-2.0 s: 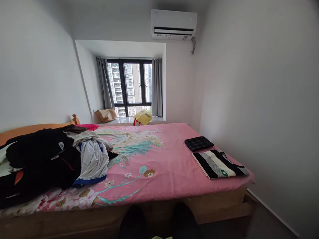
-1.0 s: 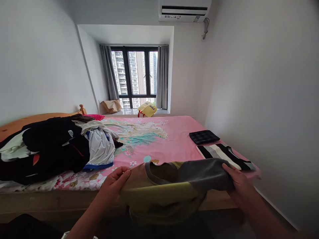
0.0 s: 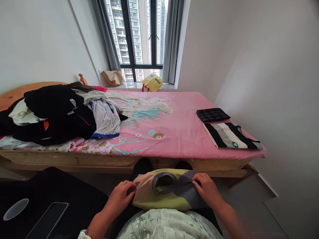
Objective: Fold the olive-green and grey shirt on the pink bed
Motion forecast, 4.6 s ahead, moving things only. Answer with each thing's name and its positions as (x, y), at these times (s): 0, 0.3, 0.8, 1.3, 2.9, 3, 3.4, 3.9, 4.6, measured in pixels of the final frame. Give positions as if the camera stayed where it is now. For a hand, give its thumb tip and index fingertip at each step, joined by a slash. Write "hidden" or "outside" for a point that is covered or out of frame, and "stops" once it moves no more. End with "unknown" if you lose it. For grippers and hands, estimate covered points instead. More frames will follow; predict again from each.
olive-green and grey T-shirt: (167, 194) (168, 189) (169, 191) (170, 186) (169, 166) (156, 161) (167, 131) stops
left hand: (134, 192)/(137, 189) (123, 179)/(123, 179) (133, 195)/(137, 187) (146, 165)/(144, 173) (125, 117)/(122, 118) (130, 109)/(126, 113) (165, 100)/(164, 98) (176, 149)/(178, 148) (157, 141)/(159, 140)
right hand: (194, 182)/(192, 181) (209, 175)/(208, 177) (205, 184)/(203, 179) (195, 165)/(194, 170) (211, 119)/(209, 126) (198, 124)/(197, 130) (210, 128)/(210, 129) (192, 146)/(188, 139) (193, 141)/(190, 142)

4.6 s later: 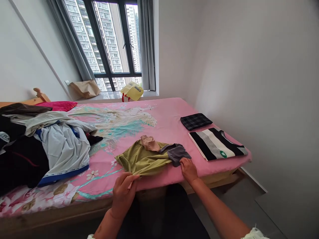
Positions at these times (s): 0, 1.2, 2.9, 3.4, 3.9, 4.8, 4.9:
olive-green and grey T-shirt: (150, 158) (156, 163) (160, 180) (168, 114) (142, 162) (144, 168) (143, 167)
left hand: (137, 179)/(139, 177) (123, 165)/(122, 168) (81, 134)/(89, 127) (101, 97)/(105, 92) (100, 187)/(101, 186) (132, 211)/(129, 211) (131, 214)/(127, 214)
right hand: (182, 162)/(180, 163) (191, 181)/(193, 180) (214, 122)/(206, 122) (239, 115)/(231, 108) (151, 214)/(146, 213) (192, 166)/(193, 166) (191, 167)/(192, 168)

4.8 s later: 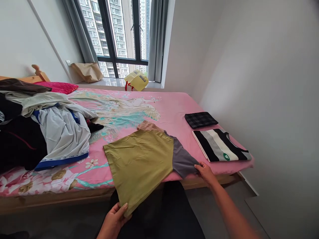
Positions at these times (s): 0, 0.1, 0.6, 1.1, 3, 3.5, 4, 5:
olive-green and grey T-shirt: (146, 163) (144, 162) (146, 160) (146, 161) (169, 165) (157, 136) (154, 157) (152, 152)
left hand: (129, 203)/(126, 202) (128, 206)/(124, 205) (126, 209)/(126, 207) (130, 211)/(130, 211) (105, 124)/(117, 122) (124, 145)/(121, 145) (121, 174)/(117, 183) unknown
right hand: (194, 165)/(195, 165) (193, 166)/(193, 167) (192, 164)/(193, 166) (191, 168)/(194, 169) (275, 89)/(271, 98) (202, 155)/(201, 158) (193, 176)/(196, 179) (127, 133)/(129, 134)

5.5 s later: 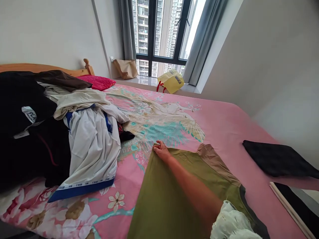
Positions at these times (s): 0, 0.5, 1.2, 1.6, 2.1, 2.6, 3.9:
olive-green and grey T-shirt: (182, 198) (187, 201) (187, 201) (190, 200) (186, 195) (181, 187) (181, 187)
right hand: (154, 148)/(154, 143) (236, 238)/(231, 218) outside outside outside outside (205, 155)/(208, 149)

